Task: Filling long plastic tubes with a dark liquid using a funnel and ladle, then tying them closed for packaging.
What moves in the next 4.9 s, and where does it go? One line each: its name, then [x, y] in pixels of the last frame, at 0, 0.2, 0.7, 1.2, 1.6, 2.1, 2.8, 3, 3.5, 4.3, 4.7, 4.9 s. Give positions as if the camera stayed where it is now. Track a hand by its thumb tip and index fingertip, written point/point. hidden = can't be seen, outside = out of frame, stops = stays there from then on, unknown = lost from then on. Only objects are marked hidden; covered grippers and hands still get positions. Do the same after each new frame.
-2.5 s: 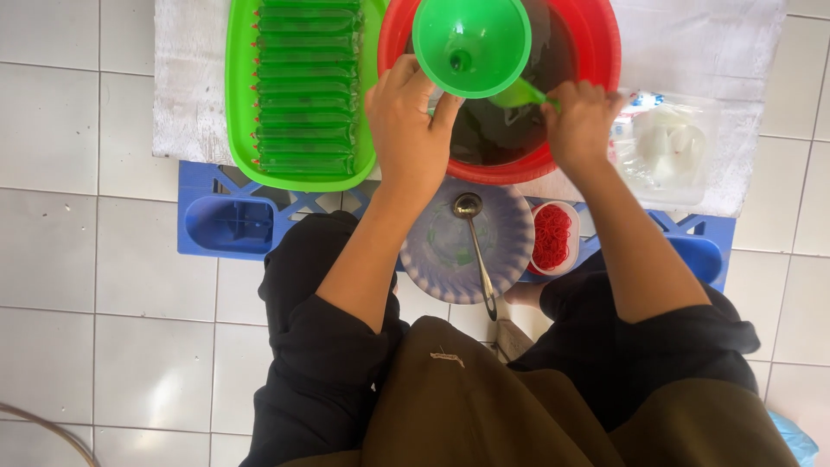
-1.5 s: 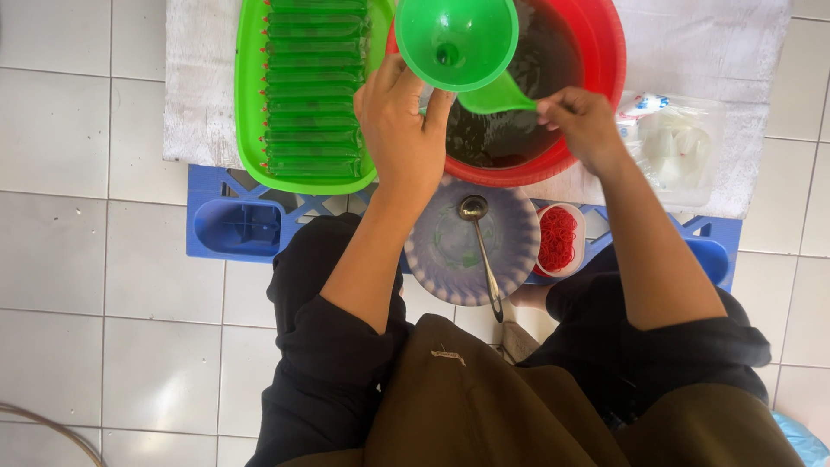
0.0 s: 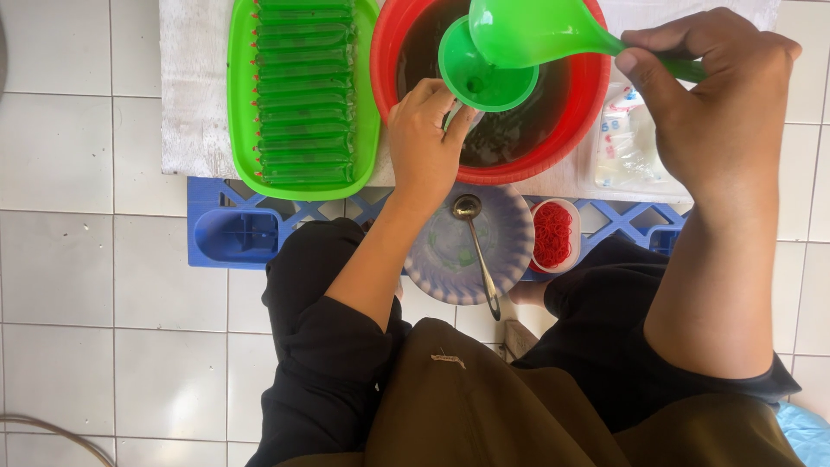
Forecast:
green plastic funnel: [486, 70] [486, 70] [470, 55] [441, 47] [423, 40] [434, 38] [483, 64] [482, 68] [481, 69] [469, 52] [448, 45] [433, 39]
green plastic ladle: [571, 31] [567, 29] [609, 11] [496, 130] [474, 137] [533, 54] [595, 24] [582, 30] [575, 30] [556, 23] [496, 128] [479, 138]
left hand: [472, 105]/[473, 97] [472, 103]/[471, 100] [459, 96]/[458, 92] [432, 85]/[434, 85] [413, 73]/[416, 81] [429, 78]/[428, 84] [475, 103]/[476, 100] [474, 103]/[476, 98] [474, 101]/[474, 101] [462, 95]/[461, 96] [443, 85]/[442, 90] [429, 78]/[426, 88]
right hand: [624, 52]/[629, 46] [608, 57]/[627, 49] [621, 31]/[631, 22] [519, 133]/[521, 135] [497, 139]/[498, 144] [566, 67]/[568, 73] [649, 34]/[644, 48] [649, 50]/[632, 44] [628, 48]/[631, 37] [582, 55]/[588, 33] [522, 130]/[519, 132] [507, 139]/[503, 145]

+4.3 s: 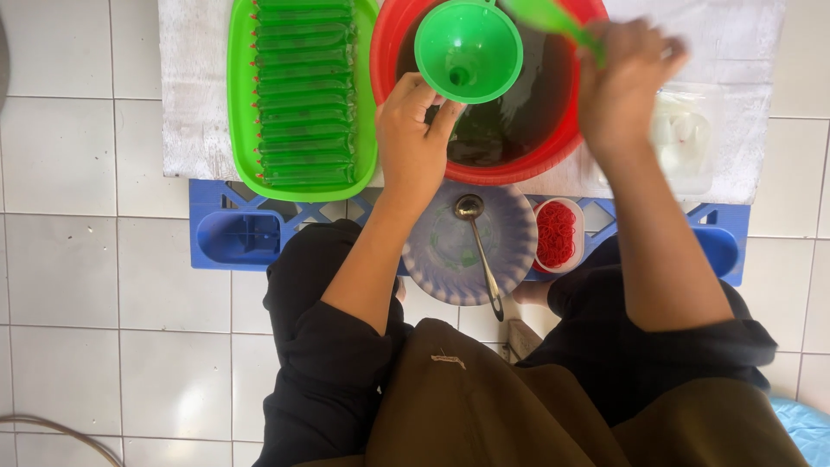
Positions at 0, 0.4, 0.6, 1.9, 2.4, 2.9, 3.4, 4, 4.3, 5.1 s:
green plastic funnel: [468, 52] [447, 45] [431, 39] [483, 60] [479, 63] [478, 60] [473, 52] [440, 41] [426, 37] [486, 53]
green plastic ladle: [558, 19] [498, 126] [480, 137] [598, 24] [584, 30] [582, 26] [636, 17] [485, 134] [476, 129] [620, 16]
left hand: [462, 95]/[461, 96] [442, 86]/[441, 91] [427, 79]/[425, 89] [471, 103]/[475, 98] [473, 99]/[476, 91] [469, 98]/[472, 92] [463, 94]/[462, 93] [433, 82]/[432, 91] [418, 74]/[419, 86] [476, 97]/[476, 95]
right hand: [584, 52]/[590, 30] [524, 128]/[521, 130] [509, 137]/[505, 143] [665, 36]/[647, 35] [653, 42]/[639, 45] [637, 52]/[631, 40] [639, 17]/outside [515, 134]/[510, 141] [505, 134]/[500, 136] [683, 35]/[663, 32]

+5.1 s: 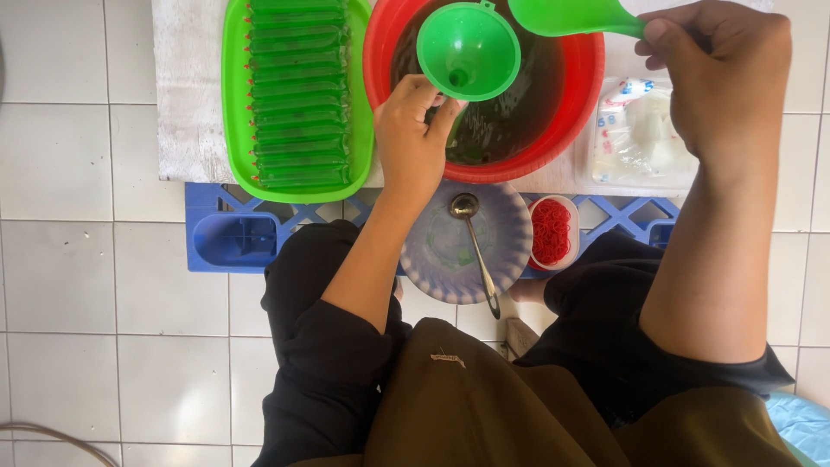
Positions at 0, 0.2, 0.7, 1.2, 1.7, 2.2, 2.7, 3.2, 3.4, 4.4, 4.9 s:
green plastic funnel: [468, 52] [475, 56] [470, 59] [471, 58] [471, 58] [457, 53] [459, 73] [464, 90] [461, 95] [466, 164] [541, 187]
green plastic ladle: [599, 14] [596, 23] [577, 30] [579, 27] [577, 22] [559, 52] [564, 69] [572, 70] [586, 67] [490, 244] [495, 269]
long clear plastic tube: hidden [458, 133] [456, 132] [457, 129] [452, 132] [447, 130] [449, 147] [450, 161] [448, 164] [446, 219] [460, 224]
left hand: [460, 96]/[460, 94] [463, 100]/[466, 95] [464, 97]/[463, 96] [463, 98]/[464, 92] [464, 97]/[464, 95] [454, 97]/[455, 95] [455, 114]/[456, 106] [461, 126]/[460, 119] [458, 132]/[458, 124] [456, 191]/[458, 178] [465, 199]/[474, 189]
right hand: [661, 31]/[642, 29] [662, 36]/[642, 33] [645, 41]/[626, 31] [642, 36]/[629, 29] [644, 33]/[629, 25] [599, 81]/[591, 74] [605, 98]/[596, 95] [635, 93]/[615, 87] [635, 93]/[619, 90] [500, 241]/[504, 229] [534, 202]/[545, 196]

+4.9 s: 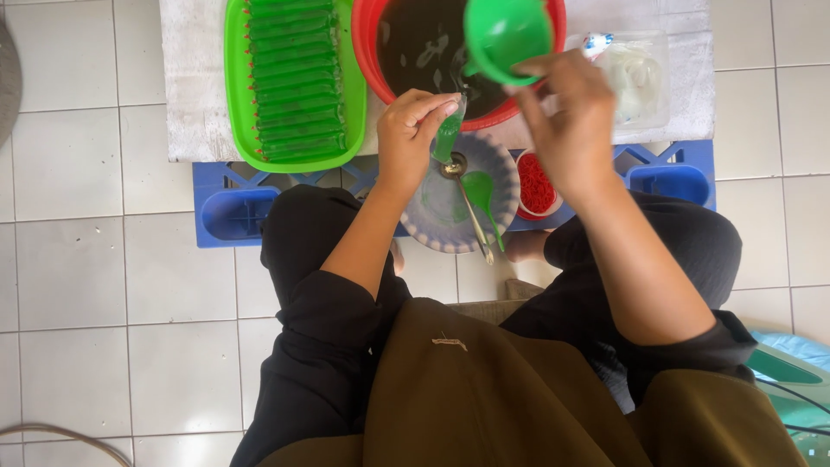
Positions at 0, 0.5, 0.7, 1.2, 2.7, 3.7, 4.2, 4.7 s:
green plastic funnel: [508, 39] [469, 195] [436, 209] stops
long clear plastic tube: [449, 131] [451, 122] [463, 127] [480, 130] [466, 118] [455, 117] [453, 114] [445, 103]
left hand: [451, 104]/[458, 96] [454, 102]/[459, 97] [467, 110]/[473, 103] [480, 102]/[471, 91] [454, 41]/[461, 53] [464, 40]/[470, 56] [465, 35]/[471, 39] [423, 45]/[431, 48]
right hand: [509, 83]/[517, 70] [475, 197]/[475, 184] [478, 138]/[485, 110] [486, 111]/[491, 104] [457, 119]/[467, 115] [472, 38]/[462, 37] [460, 16]/[473, 24] [431, 137]/[467, 98]

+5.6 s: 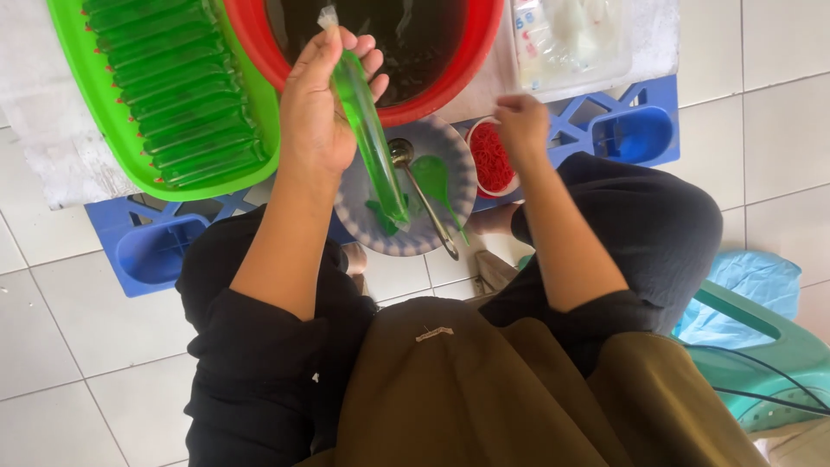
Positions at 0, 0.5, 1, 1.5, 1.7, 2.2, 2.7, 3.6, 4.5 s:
long clear plastic tube: [367, 130] [366, 128] [399, 163] [405, 235] [354, 200] [685, 115] [566, 250] [418, 10] [476, 244]
red rubber band: hidden hidden [474, 95] [392, 157] [369, 165] hidden hidden hidden hidden
left hand: [335, 33]/[348, 45] [342, 40]/[353, 47] [414, 78]/[419, 83] [357, 161]/[372, 169] [331, 149]/[348, 151] [542, 214]/[533, 228] [480, 182]/[482, 188] [459, 134]/[462, 143] [532, 182]/[531, 197]
right hand: [500, 113]/[498, 101] [489, 158]/[483, 158] [477, 90]/[483, 79] [405, 164]/[399, 156] [399, 175]/[383, 175] [474, 177]/[474, 208] [474, 126]/[494, 133] [450, 157]/[463, 170] [493, 111]/[507, 92]

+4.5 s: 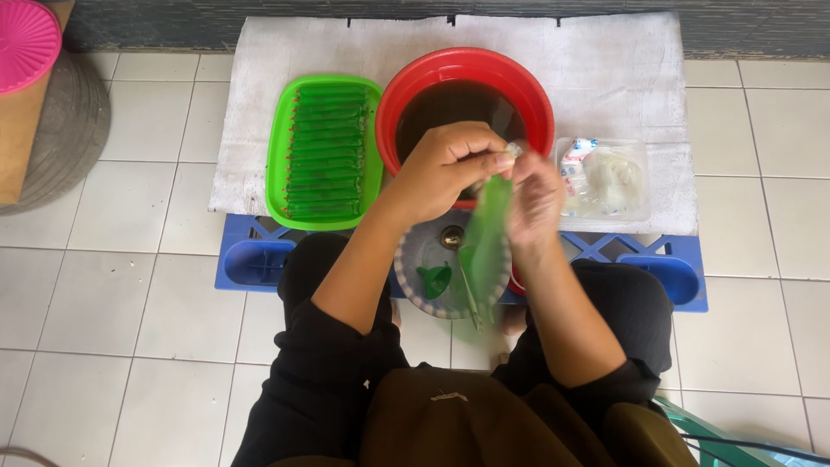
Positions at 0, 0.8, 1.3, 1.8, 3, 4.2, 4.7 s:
long clear plastic tube: [486, 237] [467, 174] [445, 194] [454, 212] [430, 199] [445, 201] [444, 197]
red rubber band: hidden [471, 167] [461, 180] [451, 191] hidden hidden hidden
left hand: [512, 162]/[512, 175] [456, 154]/[467, 163] [442, 167]/[448, 177] [441, 171]/[445, 180] [430, 174]/[432, 175] [463, 199]/[456, 178] [463, 191]/[451, 173]
right hand: [515, 174]/[524, 165] [510, 156]/[492, 166] [447, 185]/[442, 183] [462, 207]/[463, 211] [436, 193]/[437, 187] [460, 184]/[463, 184] [461, 177]/[464, 178]

